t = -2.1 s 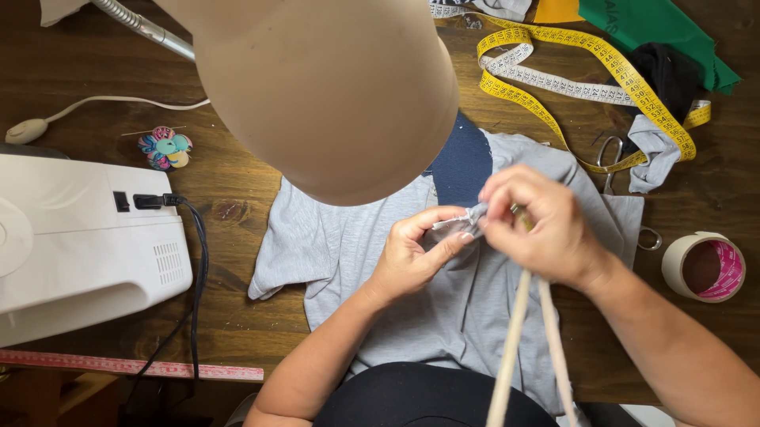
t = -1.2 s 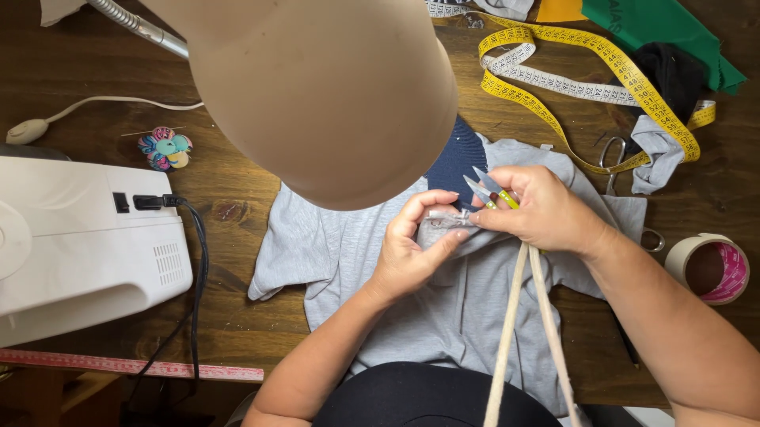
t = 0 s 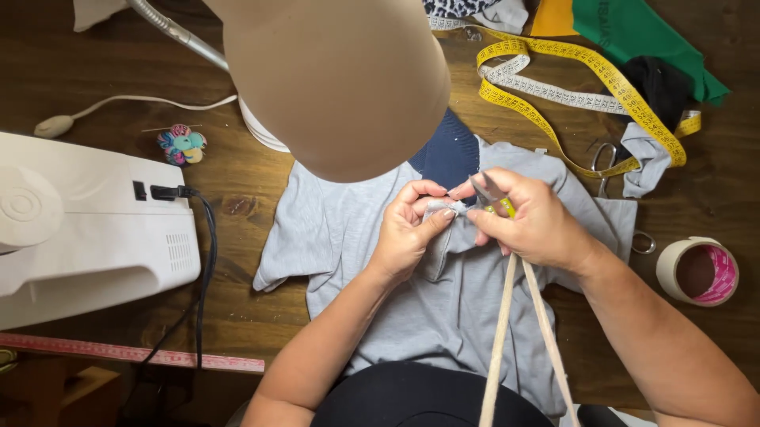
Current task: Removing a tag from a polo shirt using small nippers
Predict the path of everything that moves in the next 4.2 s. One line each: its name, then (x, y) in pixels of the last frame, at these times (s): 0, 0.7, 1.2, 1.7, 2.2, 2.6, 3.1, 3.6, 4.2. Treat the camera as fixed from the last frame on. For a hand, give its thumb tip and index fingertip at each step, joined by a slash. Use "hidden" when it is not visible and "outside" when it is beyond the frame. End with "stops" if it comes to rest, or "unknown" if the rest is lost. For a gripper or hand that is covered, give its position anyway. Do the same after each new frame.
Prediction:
small yellow-green thread nippers: (498, 199) (487, 188) (485, 193) (485, 196) (483, 196) (480, 210) (469, 216) stops
left hand: (452, 212)/(444, 191) (452, 209)/(441, 189) (455, 226)/(446, 233) (451, 220)/(457, 226) (451, 218)/(453, 224) (447, 214)/(450, 219) stops
right hand: (471, 213)/(456, 188) (460, 205)/(462, 207) (456, 208)/(452, 202) (457, 214)/(456, 209) (460, 208)/(470, 215) (477, 209)/(493, 254) (470, 209)/(472, 251) (470, 211)/(476, 252) (468, 214)/(478, 253)

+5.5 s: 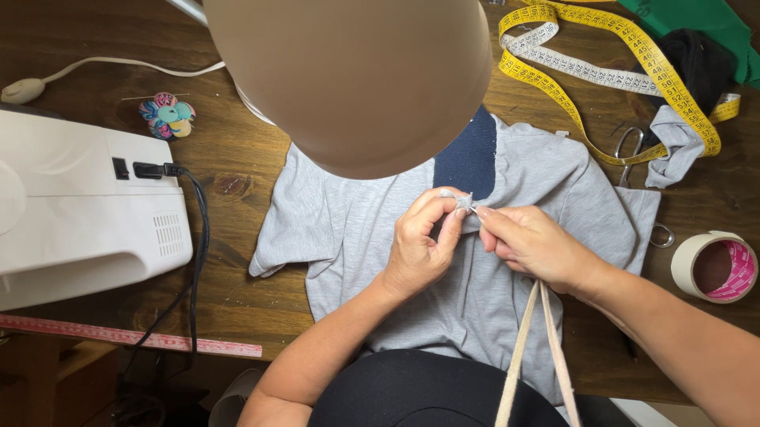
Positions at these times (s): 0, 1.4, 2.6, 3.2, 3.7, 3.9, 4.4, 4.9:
grey polo shirt with navy collar: (454, 269) (454, 271) (450, 257) (453, 253) (454, 252) (455, 251) (452, 247) (445, 244)
small yellow-green thread nippers: (479, 213) (489, 312) (489, 312) (489, 312) (489, 312) (489, 312) (489, 312) (508, 296)
left hand: (459, 209)/(466, 214) (447, 200)/(452, 204) (429, 187)/(440, 150) (432, 171)/(437, 173) (434, 165)/(438, 175) (437, 164)/(439, 170) (432, 175)/(439, 178) (420, 168)/(429, 171)
right hand: (482, 208)/(484, 248) (474, 210)/(454, 195) (457, 185)/(455, 172) (444, 168)/(439, 168) (448, 162)/(453, 162) (450, 161)/(452, 161) (467, 224)/(489, 212) (508, 283)/(498, 268)

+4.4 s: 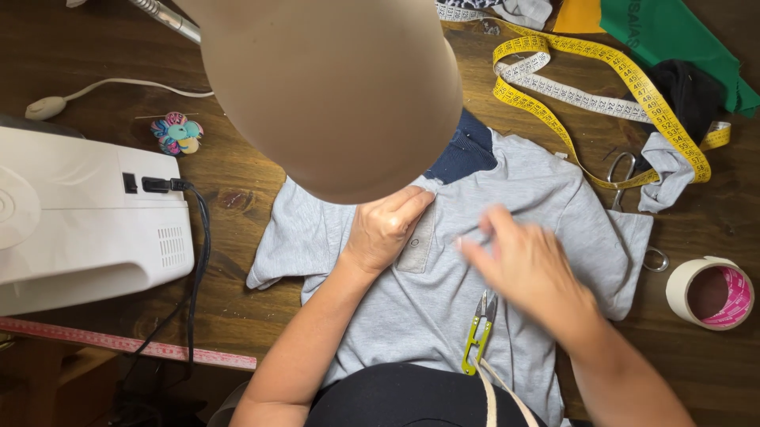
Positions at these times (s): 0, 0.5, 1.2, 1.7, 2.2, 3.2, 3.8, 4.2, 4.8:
grey polo shirt with navy collar: (444, 267) (438, 264) (432, 267) (432, 272) (432, 276) (434, 273) (438, 270) stops
small yellow-green thread nippers: (481, 330) (499, 316) hidden hidden hidden hidden (482, 209) (475, 222) (482, 234)
left hand: (427, 196)/(433, 199) (414, 189)/(424, 192) (414, 186)/(420, 186) (419, 191)/(422, 189) (421, 198)/(422, 195) (428, 202)/(427, 202) (439, 221)/(434, 222) (433, 202)/(428, 207) (447, 219)/(444, 216)
right hand: (460, 244)/(482, 233) (501, 304)/(492, 289) (464, 196)/(485, 229) (477, 191)/(492, 219) (504, 211)/(514, 232) (465, 205)/(473, 223) (450, 207)/(462, 215) (454, 217)/(454, 225) (461, 227)/(459, 227)

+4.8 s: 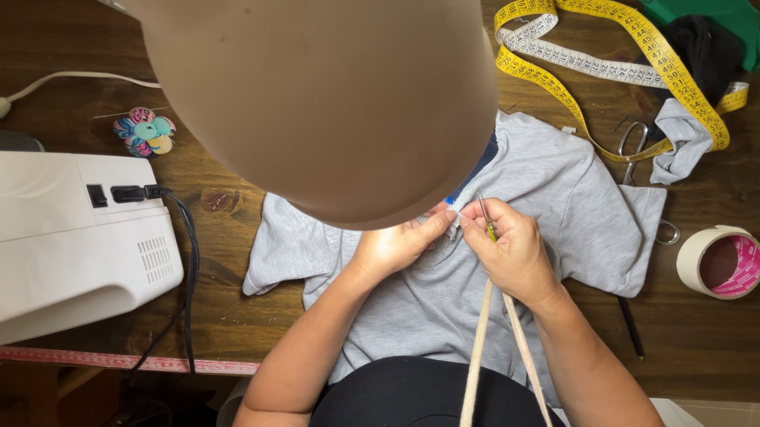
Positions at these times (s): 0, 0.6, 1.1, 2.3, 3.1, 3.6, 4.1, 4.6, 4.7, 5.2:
grey polo shirt with navy collar: (446, 266) (447, 274) (436, 281) (436, 289) (429, 294) (430, 293) stops
small yellow-green thread nippers: (490, 229) (508, 233) (477, 265) (480, 262) stops
left hand: (451, 212)/(446, 208) (462, 220)/(464, 211) (470, 224)/(474, 214) (470, 220)/(475, 216) (474, 223)/(479, 219) (471, 222)/(475, 219) (473, 224)/(477, 221) (467, 221)/(471, 219) stops
right hand: (466, 220)/(464, 220) (496, 225)/(473, 234) (489, 228)/(453, 258) (488, 223)/(464, 257) stops

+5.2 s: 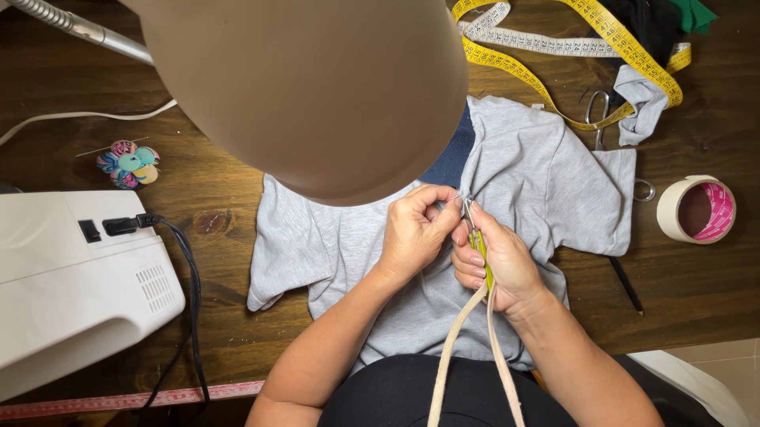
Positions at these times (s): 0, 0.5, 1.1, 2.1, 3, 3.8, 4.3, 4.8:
grey polo shirt with navy collar: (436, 274) (436, 274) (436, 274) (437, 271) (443, 255) stops
small yellow-green thread nippers: (477, 242) (477, 242) (477, 241) (479, 250) (504, 198) (492, 223) (485, 238) (484, 237)
left hand: (454, 202)/(457, 202) (455, 203)/(458, 201) (453, 203)/(458, 199) (449, 201)/(453, 201) (448, 182)/(452, 185) (461, 193)/(461, 190) stops
right hand: (474, 203)/(457, 239) (471, 201)/(457, 238) (472, 202)/(458, 239) (478, 213)/(458, 250) (479, 192)/(482, 196) (511, 208)/(488, 212) (488, 196)/(453, 222) (487, 195)/(456, 223)

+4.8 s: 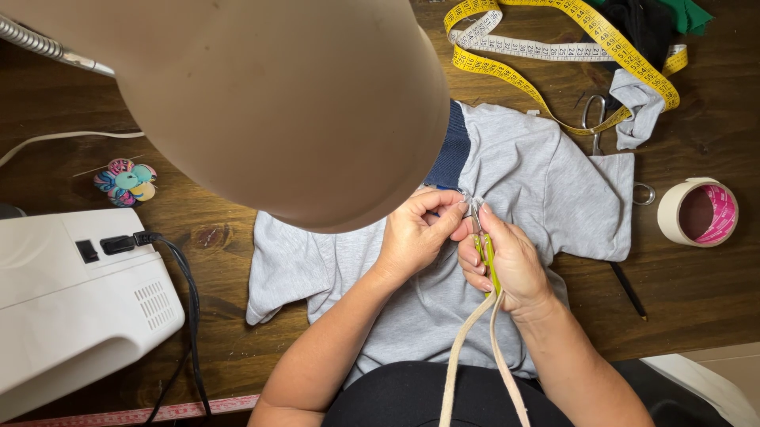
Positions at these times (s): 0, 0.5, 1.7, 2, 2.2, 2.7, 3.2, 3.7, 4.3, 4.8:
grey polo shirt with navy collar: (441, 270) (443, 270) (441, 273) (442, 275) (441, 275) (434, 287) stops
small yellow-green thread nippers: (483, 247) (493, 243) (498, 239) (504, 236) (507, 239) (485, 290) (472, 266) (474, 265) stops
left hand: (460, 205)/(463, 199) (463, 207)/(468, 200) (457, 210)/(460, 213) (457, 204)/(460, 208) (455, 202)/(458, 207) (460, 205)/(464, 217) (463, 206)/(465, 208) stops
right hand: (485, 204)/(455, 232) (481, 206)/(470, 235) (469, 221)/(471, 226) (474, 215)/(477, 215) (478, 226)/(477, 226) (501, 261)/(440, 279) (483, 229)/(451, 256) (485, 228)/(454, 258) (483, 223)/(460, 254) (480, 224)/(463, 258)

